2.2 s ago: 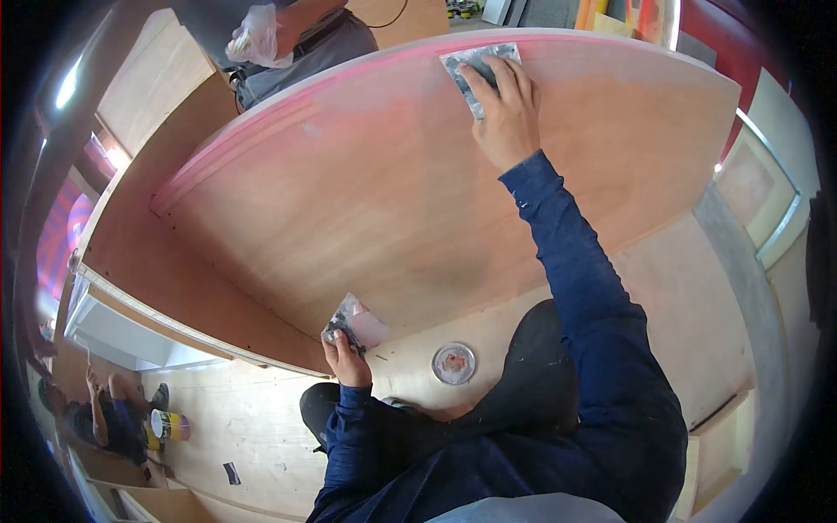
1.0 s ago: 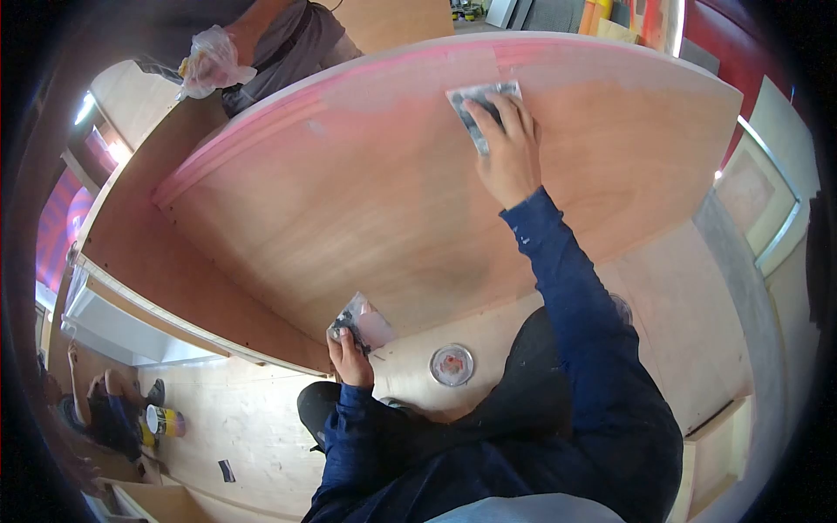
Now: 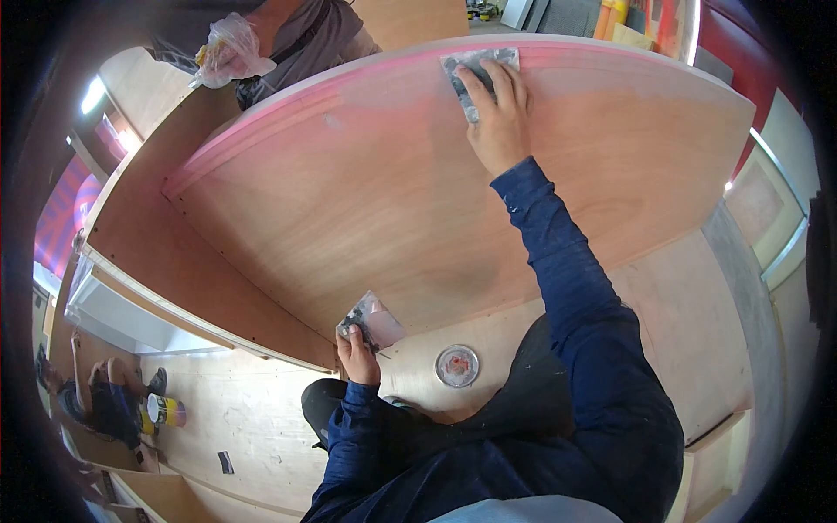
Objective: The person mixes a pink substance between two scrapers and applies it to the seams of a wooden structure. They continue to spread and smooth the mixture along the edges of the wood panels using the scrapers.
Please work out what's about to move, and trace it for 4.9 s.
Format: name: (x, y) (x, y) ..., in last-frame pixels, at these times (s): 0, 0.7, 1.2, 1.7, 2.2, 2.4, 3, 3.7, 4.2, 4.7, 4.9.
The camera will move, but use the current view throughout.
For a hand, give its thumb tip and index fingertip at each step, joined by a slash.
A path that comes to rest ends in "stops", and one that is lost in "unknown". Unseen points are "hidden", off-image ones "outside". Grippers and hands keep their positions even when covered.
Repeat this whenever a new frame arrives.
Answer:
metal scraper loaded with pink filler: (371, 324) (383, 319) (363, 311) (376, 312) (372, 312) (362, 316) (368, 308) (412, 292) (409, 280) (331, 293) (361, 330)
metal scraper with dark grip: (480, 80) (401, 338) (416, 322) (398, 297) (429, 340) (434, 316) (392, 297) (439, 293) (471, 267) (502, 183) (536, 99)
left hand: (353, 325)/(355, 318) (363, 323)/(367, 310) (345, 318)/(347, 310) (360, 319)/(362, 312) (352, 322)/(352, 316) (345, 326)/(341, 320) (359, 310)/(360, 306) (396, 297)/(399, 286) (391, 290)/(393, 283) (311, 303)/(311, 292) (342, 331)/(341, 322)
right hand: (481, 110)/(462, 72) (410, 342)/(375, 329) (429, 329)/(405, 315) (412, 289)/(399, 276) (425, 339)/(416, 329) (441, 318)/(417, 308) (413, 313)/(387, 306) (442, 314)/(429, 293) (493, 288)/(463, 270) (518, 212)/(495, 191) (538, 127)/(524, 98)

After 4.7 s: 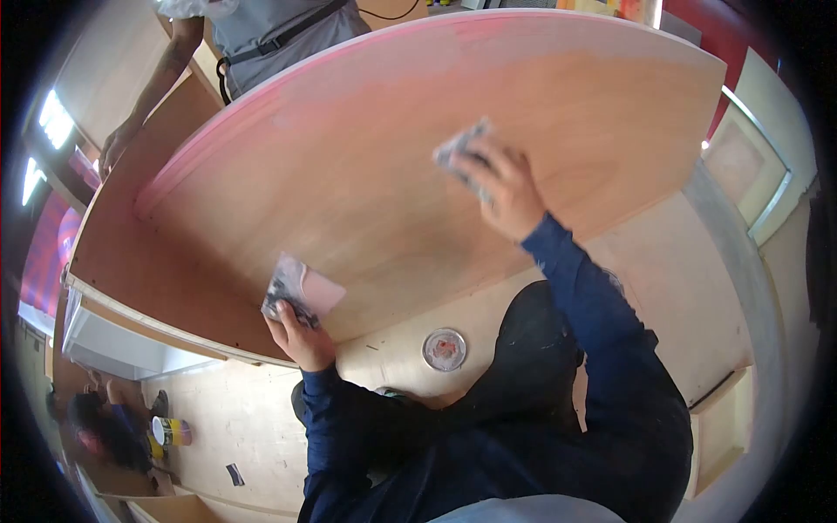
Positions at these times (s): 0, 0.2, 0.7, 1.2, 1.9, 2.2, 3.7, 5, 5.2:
metal scraper loaded with pink filler: (302, 290) (340, 325) (353, 328) (353, 328) (352, 330) (350, 331) (337, 301) (326, 325) (340, 306)
metal scraper with dark grip: (466, 156) (493, 66) (491, 42) (490, 41) (487, 49) (478, 44) (500, 144) (270, 257) (340, 301)
left hand: (283, 303)/(282, 292) (320, 329)/(319, 319) (334, 331)/(335, 323) (335, 331)/(336, 323) (332, 335)/(332, 326) (332, 335)/(332, 327) (314, 306)/(319, 288) (314, 332)/(319, 317) (325, 316)/(331, 300)
right hand: (486, 185)/(458, 165) (498, 95)/(480, 65) (495, 70)/(477, 37) (492, 68)/(475, 35) (491, 78)/(474, 44) (483, 71)/(462, 35) (506, 165)/(480, 134) (275, 264)/(254, 240) (345, 309)/(320, 287)

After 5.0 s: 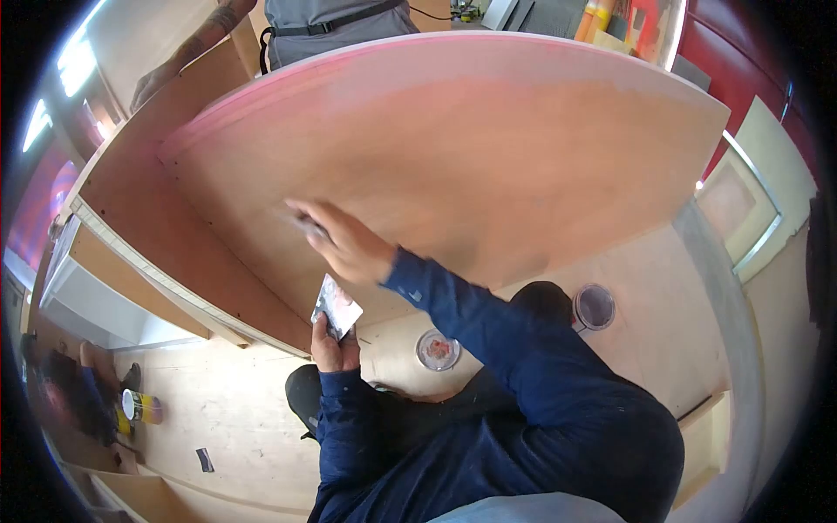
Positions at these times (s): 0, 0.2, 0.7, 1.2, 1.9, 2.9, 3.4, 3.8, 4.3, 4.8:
metal scraper loaded with pink filler: (336, 307) (353, 290) (409, 236) (343, 242) (378, 319) (382, 320) (383, 319) (384, 319) (412, 297) (392, 259)
metal scraper with dark grip: (307, 224) (372, 276) (491, 250) (516, 173) (557, 71) (557, 90) (573, 71) (573, 70) (551, 139) (503, 249)
left hand: (323, 313)/(329, 299) (337, 298)/(345, 283) (385, 239)/(389, 235) (323, 251)/(324, 242) (363, 317)/(361, 308) (369, 317)/(367, 308) unknown
right hand: (311, 231)/(294, 203) (376, 285)/(355, 259) (500, 261)/(480, 242) (523, 200)/(510, 173) (560, 95)/(550, 65) (565, 111)/(554, 79) (575, 94)/(569, 63) (575, 91)/(568, 61) (555, 158)/(541, 128) (505, 251)/(494, 228)

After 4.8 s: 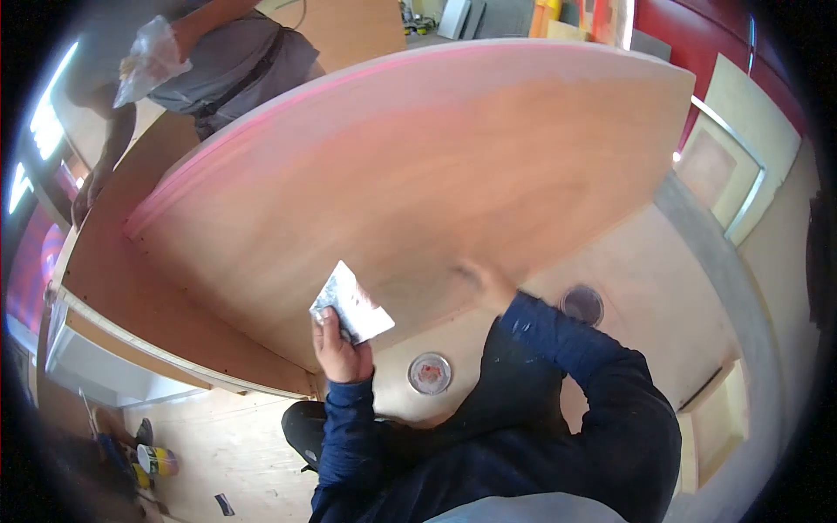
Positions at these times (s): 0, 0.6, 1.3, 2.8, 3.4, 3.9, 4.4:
metal scraper loaded with pink filler: (349, 306) (336, 355) (305, 358) (307, 311) (351, 314) (348, 298) (338, 370)
metal scraper with dark grip: (467, 273) (516, 56) (179, 208) (381, 333) (410, 314) (401, 298) (530, 89)
left hand: (335, 310)/(336, 295) (320, 355)/(323, 345) (290, 365)/(291, 354) (289, 327)/(285, 319) (332, 323)/(332, 312) (328, 309)/(326, 304) (322, 371)/(323, 360)
right hand: (470, 274)/(454, 254) (507, 67)/(515, 48) (182, 226)/(190, 196) (390, 342)/(369, 328) (418, 328)/(400, 310) (428, 319)/(396, 313) (537, 113)/(528, 85)

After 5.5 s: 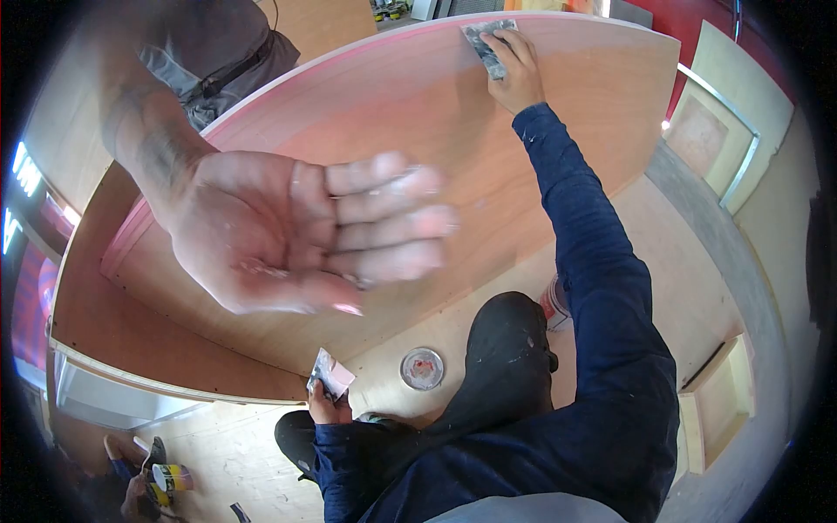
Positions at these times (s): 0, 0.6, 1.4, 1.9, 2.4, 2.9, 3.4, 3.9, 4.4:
metal scraper loaded with pink filler: (331, 375) (330, 378) (337, 373) (327, 320) (279, 325) (255, 349) (239, 355) stops
metal scraper with dark grip: (490, 46) (504, 69) (447, 46) (320, 316) (358, 306) (286, 342) (186, 232) (179, 208) (178, 207)
left hand: (324, 376)/(326, 365) (324, 379)/(324, 366) (326, 376)/(327, 363) (310, 330)/(317, 315) (266, 335)/(266, 327) (248, 355)/(247, 349) (230, 369)/(229, 362) stops
right hand: (499, 65)/(485, 36) (509, 83)/(503, 55) (435, 58)/(453, 46) (323, 328)/(310, 296) (359, 315)/(348, 299) (310, 362)/(285, 356) (201, 255)/(168, 238) (190, 231)/(162, 213) (185, 227)/(160, 211)

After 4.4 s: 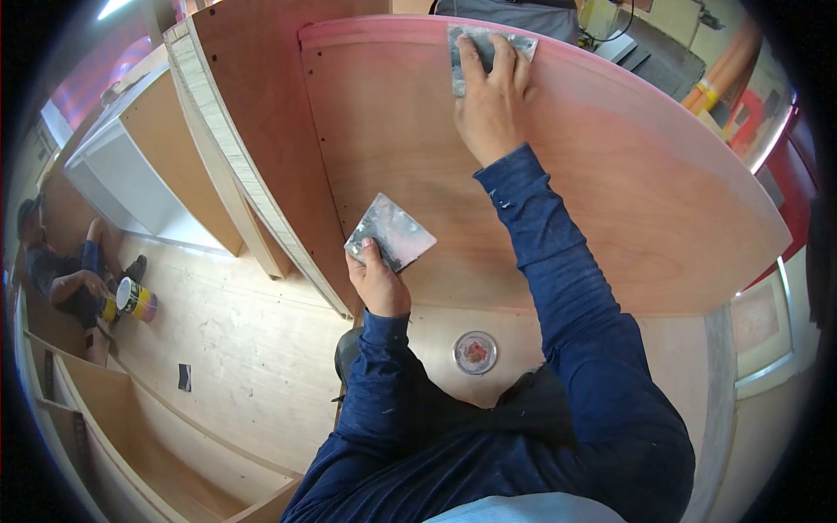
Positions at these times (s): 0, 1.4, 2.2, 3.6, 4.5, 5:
metal scraper loaded with pink filler: (390, 235) (406, 236) (431, 243) (409, 233) (423, 237) (412, 234)
metal scraper with dark grip: (489, 59) (534, 69) (473, 258) (575, 86) (521, 160) (537, 213)
left hand: (363, 240)/(375, 234) (387, 241)/(386, 232) (420, 245)/(421, 234) (389, 238)/(389, 230) (402, 241)/(403, 230) (392, 238)/(398, 223)
right hand: (472, 80)/(464, 43) (515, 99)/(516, 53) (490, 278)/(466, 247) (563, 107)/(561, 69) (524, 189)/(510, 150) (542, 225)/(535, 193)

